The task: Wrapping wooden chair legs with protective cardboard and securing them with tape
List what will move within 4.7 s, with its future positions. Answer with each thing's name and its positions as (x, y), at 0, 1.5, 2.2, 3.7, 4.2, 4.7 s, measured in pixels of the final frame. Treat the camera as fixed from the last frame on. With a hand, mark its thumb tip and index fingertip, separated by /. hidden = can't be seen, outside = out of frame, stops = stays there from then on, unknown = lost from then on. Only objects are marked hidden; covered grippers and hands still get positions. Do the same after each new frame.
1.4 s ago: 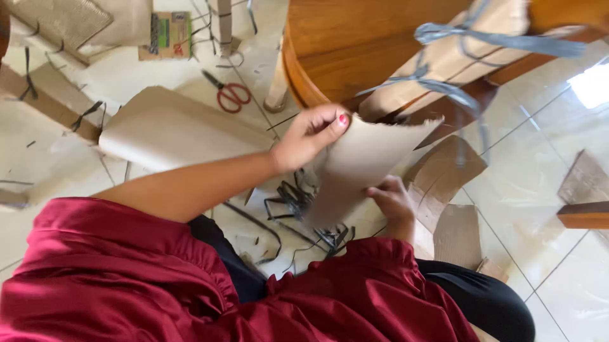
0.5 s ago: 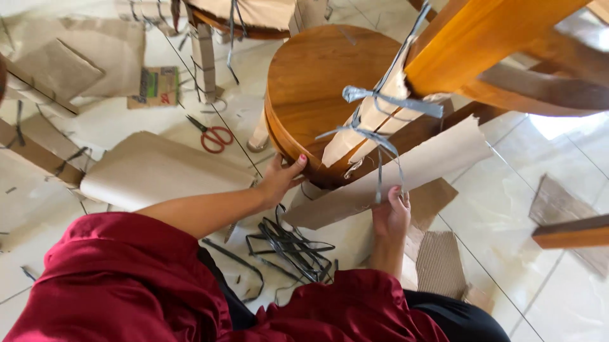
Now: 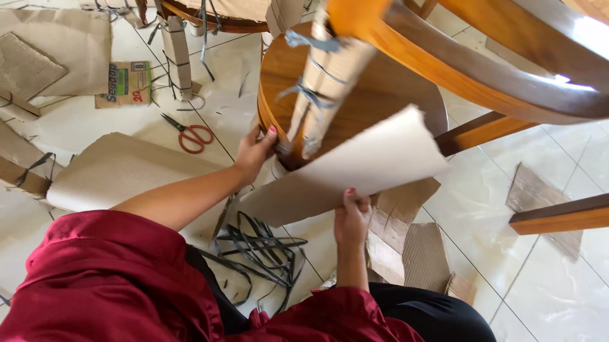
torn cardboard strip: (347, 173) (378, 134) (405, 142) (336, 178) (335, 180) (333, 186)
round-seat wooden chair: (350, 103) (322, 102) (370, 110) (379, 96) stops
left hand: (279, 120)/(262, 124) (268, 140)/(241, 134) (299, 116)/(281, 117) (331, 170)/(323, 148) (323, 164)/(312, 174) (320, 170)/(310, 181)
right hand: (351, 192)/(353, 194) (396, 146)/(407, 148) (428, 174)/(439, 174) (340, 182)/(354, 175) (351, 176)/(352, 176) (354, 185)/(353, 187)

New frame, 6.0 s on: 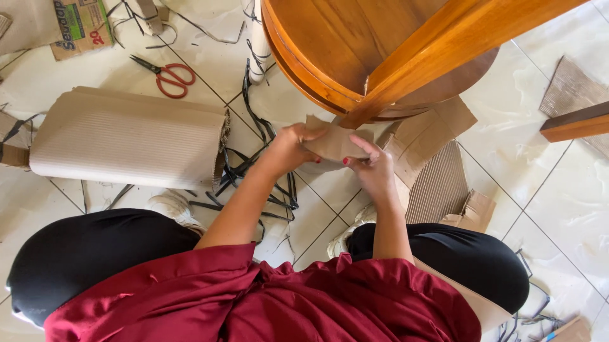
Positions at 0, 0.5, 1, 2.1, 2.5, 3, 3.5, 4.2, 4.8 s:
torn cardboard strip: (329, 152) (329, 147) (329, 154) (328, 161) (327, 165) (329, 165) (324, 171) stops
left hand: (321, 164)/(330, 134) (320, 152)/(320, 127) (333, 146)/(327, 126) (328, 138)/(321, 132) (321, 137)/(327, 125) (338, 147)/(340, 133) stops
right hand: (344, 162)/(352, 136) (340, 153)/(355, 129) (339, 150)/(348, 138) (353, 149)/(367, 138) (350, 153)/(360, 136) (350, 155)/(356, 144) (338, 155)/(346, 145) (347, 153)/(360, 136) (347, 152)/(360, 141)

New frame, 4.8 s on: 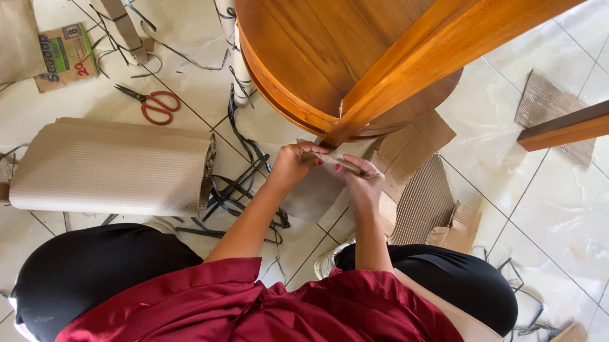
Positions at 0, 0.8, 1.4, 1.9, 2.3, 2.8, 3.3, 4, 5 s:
torn cardboard strip: (315, 188) (316, 186) (319, 185) (313, 187) (316, 172) (315, 169) (316, 171) (313, 175) (306, 179)
left hand: (322, 163)/(326, 153) (320, 163)/(325, 154) (323, 162)/(325, 150) (323, 161)/(323, 153) (312, 151)/(311, 144) (309, 147)/(309, 141) (312, 140)/(317, 134) (311, 154)/(320, 148) (269, 176)/(265, 175)
right hand: (336, 168)/(348, 156) (338, 167)/(345, 151) (337, 164)/(343, 150) (344, 167)/(342, 157) (345, 156)/(347, 151) (346, 152)/(357, 146) (340, 160)/(347, 149) (342, 164)/(346, 147) (291, 197)/(302, 200)

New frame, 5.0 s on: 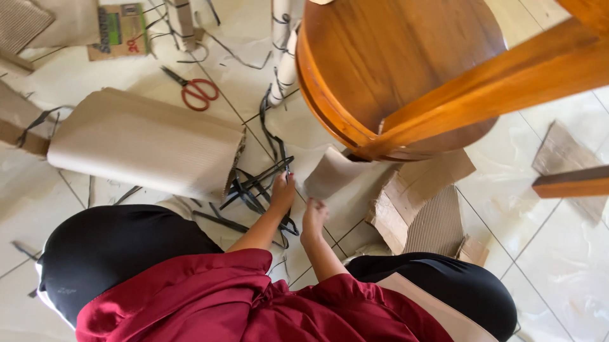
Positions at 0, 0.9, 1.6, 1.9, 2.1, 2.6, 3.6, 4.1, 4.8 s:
red-handled scissors: (192, 89) (192, 89) (192, 89) (192, 89) (192, 89) (192, 89) (192, 89) (192, 89) (211, 86)
tangle of black plastic string: (259, 188) (264, 189) (261, 189) (265, 191) (260, 189) (257, 188) (258, 175) (254, 162) (259, 171)
roll of corrugated cardboard: (147, 144) (147, 144) (147, 144) (147, 144) (155, 157) (157, 151) (159, 135) (156, 123) (167, 137)
left hand: (292, 172)/(287, 171) (267, 195)/(266, 189) (267, 183)/(268, 164) (255, 184)/(251, 167) (251, 200)/(242, 179) (261, 198)/(251, 185) (255, 146)/(238, 121) (251, 128)/(239, 117) (248, 130)/(234, 118)
right hand: (310, 196)/(319, 201) (273, 220)/(272, 217) (269, 212)/(272, 192) (268, 211)/(272, 192) (269, 210)/(271, 192) (265, 205)/(267, 189) (271, 184)/(270, 166) (267, 182)/(268, 168) (273, 185)/(271, 177)

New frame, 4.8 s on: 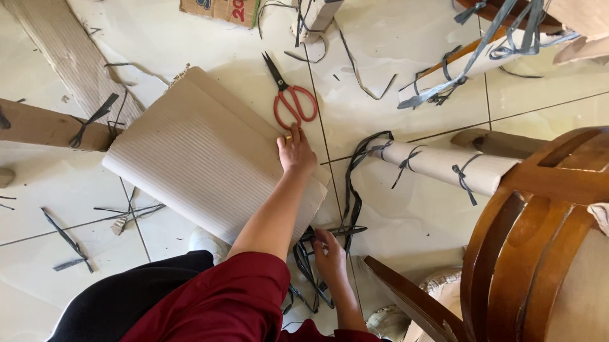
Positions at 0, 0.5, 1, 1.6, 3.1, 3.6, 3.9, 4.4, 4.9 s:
red-handled scissors: (289, 95) (295, 127) (288, 127) (291, 134) (347, 274) (337, 234) (340, 233) (346, 252) (346, 249)
tangle of black plastic string: (314, 242) (309, 244) (305, 236) (308, 235) (318, 278) (300, 240) (322, 252) (310, 222) (333, 234)
roll of corrugated cardboard: (214, 157) (201, 163) stops
left hand: (307, 151)/(295, 128) (296, 162)/(295, 161) (295, 163)/(296, 159) (303, 169)/(304, 166) (377, 273)/(379, 268) (350, 275)/(341, 272) (329, 234)/(331, 231) (294, 231)/(303, 211) (335, 212)/(342, 209)
right hand: (317, 244)/(317, 231) (313, 242)/(313, 230) (309, 237)/(306, 226) (309, 233)/(305, 223) (322, 242)/(318, 234) (345, 226)/(334, 227) (330, 233)/(333, 233) (333, 251)/(343, 252) (332, 252)/(342, 252)

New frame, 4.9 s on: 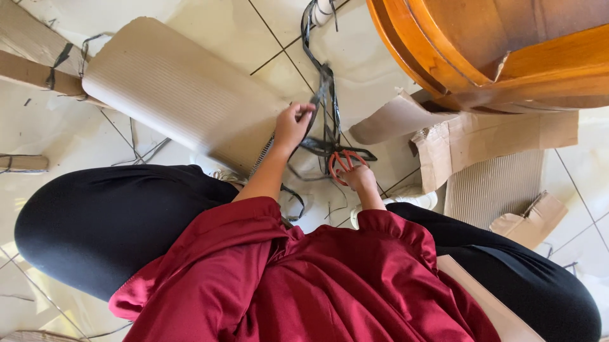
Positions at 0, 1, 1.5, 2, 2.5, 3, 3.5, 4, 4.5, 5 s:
red-handled scissors: (344, 160) (343, 166) (339, 169) (324, 159) (324, 162) (317, 159) (319, 158) (316, 148) (317, 159) (328, 169)
tangle of black plastic string: (322, 144) (319, 149) (319, 151) (301, 155) (292, 158) (296, 158) (300, 161) (301, 154) (294, 144) (282, 158)
left hand: (309, 115)/(314, 110) (317, 173)/(325, 153) (323, 107)/(325, 97) (294, 83)/(304, 71) (279, 88)/(287, 71) (290, 85)/(301, 69) (274, 69)/(274, 42) (294, 102)/(301, 90) (284, 114)/(281, 48) (291, 134)/(311, 106)
right hand: (336, 172)/(350, 174) (350, 170)/(352, 165) (335, 182)/(346, 186) (314, 166)/(321, 182) (312, 184)/(321, 188) (300, 189)/(327, 181) (312, 171)/(328, 181) (317, 165)/(328, 175) (324, 193)/(315, 184) (319, 189)/(309, 182)

